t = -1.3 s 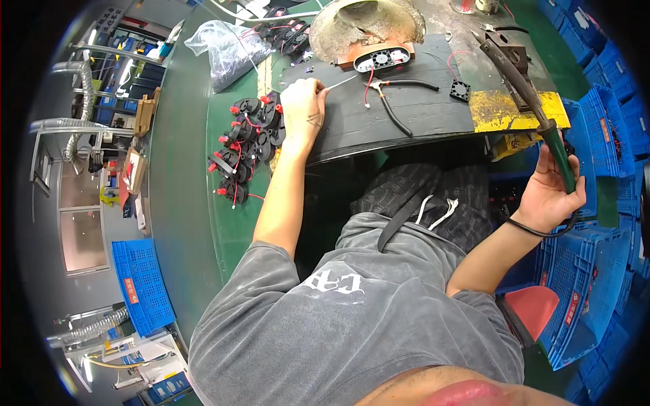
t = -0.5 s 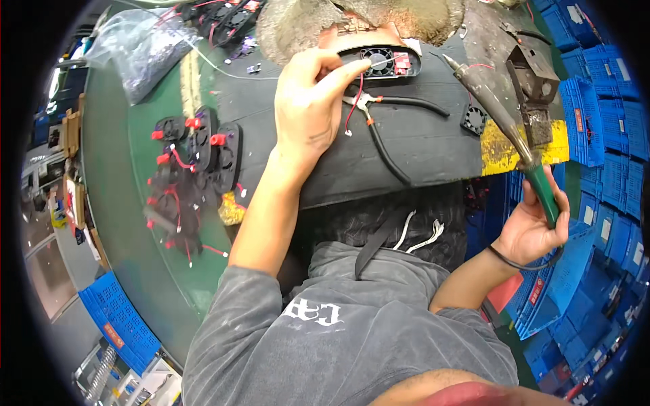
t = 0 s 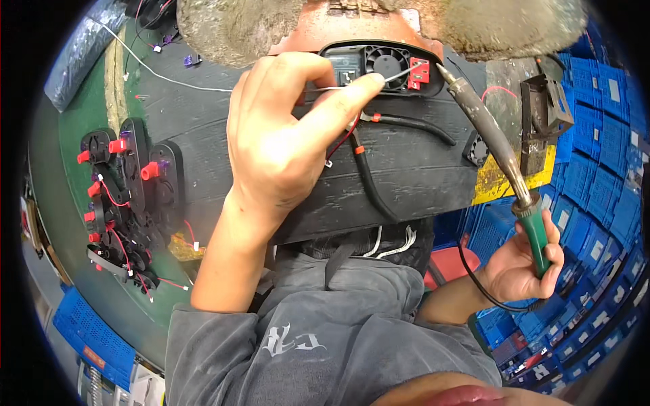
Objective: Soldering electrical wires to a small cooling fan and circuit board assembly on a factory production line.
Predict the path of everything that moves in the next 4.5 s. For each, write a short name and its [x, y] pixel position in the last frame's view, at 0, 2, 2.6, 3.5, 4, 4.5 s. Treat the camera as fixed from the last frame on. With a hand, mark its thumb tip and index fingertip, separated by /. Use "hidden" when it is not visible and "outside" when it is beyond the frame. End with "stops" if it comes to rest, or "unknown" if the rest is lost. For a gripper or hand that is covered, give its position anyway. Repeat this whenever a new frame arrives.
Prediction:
silver solder wire: [218, 90] [219, 96] [225, 95] [229, 95] [232, 95] [235, 95]
left hand: [333, 106]/[366, 77] [329, 103]/[376, 75] [341, 109]/[380, 83] stops

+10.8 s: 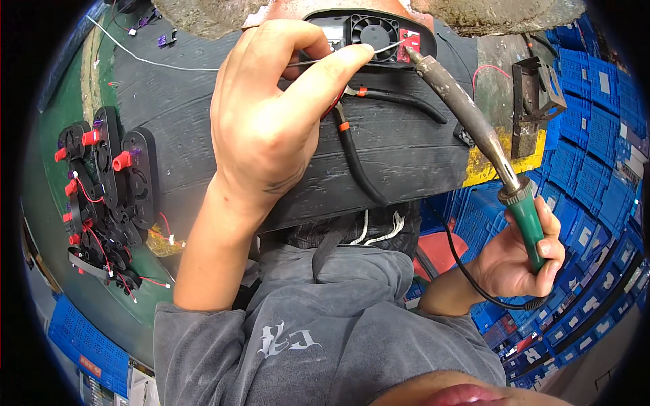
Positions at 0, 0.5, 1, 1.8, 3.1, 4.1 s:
silver solder wire: [205, 69] [208, 69] [208, 70] [208, 69] [209, 70] [159, 156]
left hand: [315, 74]/[355, 47] [320, 71]/[355, 49] [327, 61]/[345, 51] [327, 61]/[345, 51] [320, 73]/[351, 54] [293, 51]/[311, 25]

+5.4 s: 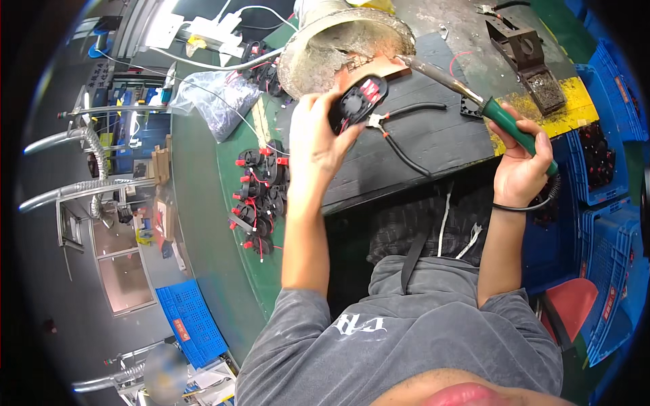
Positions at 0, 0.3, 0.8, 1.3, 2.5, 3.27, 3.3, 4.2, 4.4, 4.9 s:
soldering iron with green handle: [482, 104] [465, 100] [479, 98] [479, 98] [477, 101] [487, 97] [491, 98] [497, 104] [499, 102] [502, 98]
silver solder wire: [260, 137] [260, 137] [260, 137] [260, 137] [260, 137] [260, 137] [260, 137] [260, 137] [260, 137] [281, 137]
black oval fan assembly: [357, 104] [261, 135] [246, 82] [248, 63] hidden hidden hidden hidden hidden hidden
black oval fan assembly: [274, 162] [274, 162] [274, 162] hidden [270, 167] [268, 141] [291, 136] [369, 84] [372, 82] [373, 80]
left hand: [355, 128]/[337, 96] [267, 161]/[247, 133] [260, 91]/[243, 84] [264, 70]/[244, 65] [286, 167]/[265, 155] [234, 151]/[246, 149] [253, 141]/[268, 141] [375, 98]/[340, 88] [381, 95]/[341, 84] [338, 132]/[332, 124]
right hand: [543, 132]/[516, 117] [536, 129]/[509, 117] [547, 135]/[524, 121] [548, 136]/[525, 123] [546, 134]/[520, 116] [556, 138]/[532, 120] [558, 139]/[534, 120] [564, 146]/[538, 125] [567, 148]/[542, 126] [570, 148]/[545, 124]

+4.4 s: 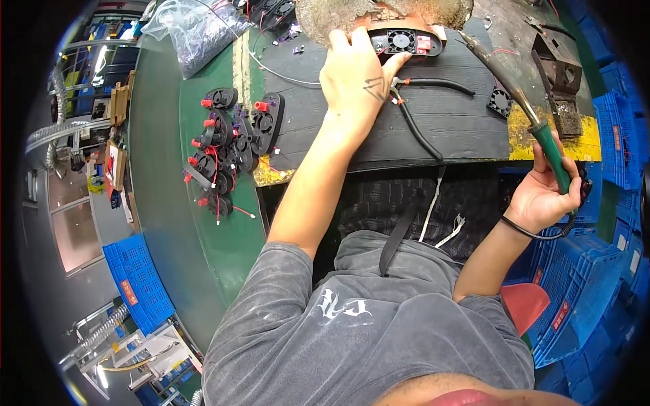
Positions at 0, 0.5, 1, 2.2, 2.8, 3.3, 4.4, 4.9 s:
soldering iron with green handle: [529, 113] [533, 110] [530, 115] [523, 99] [522, 97] [519, 96] hidden [524, 96]
silver solder wire: [305, 82] [279, 75] [258, 53] [307, 45] [304, 47] [297, 44] [303, 47] [304, 47]
left hand: [406, 59]/[363, 33] [344, 84]/[339, 73] [375, 48]/[378, 36] [382, 42]/[390, 30] [379, 41]/[387, 30] [386, 36]/[384, 29] [377, 41]/[387, 28] [377, 41]/[387, 28]
right hand: [578, 180]/[563, 153] [581, 182]/[568, 153] [583, 188]/[566, 156] [595, 167]/[565, 136] [597, 160]/[565, 128] [594, 159]/[562, 128] unknown

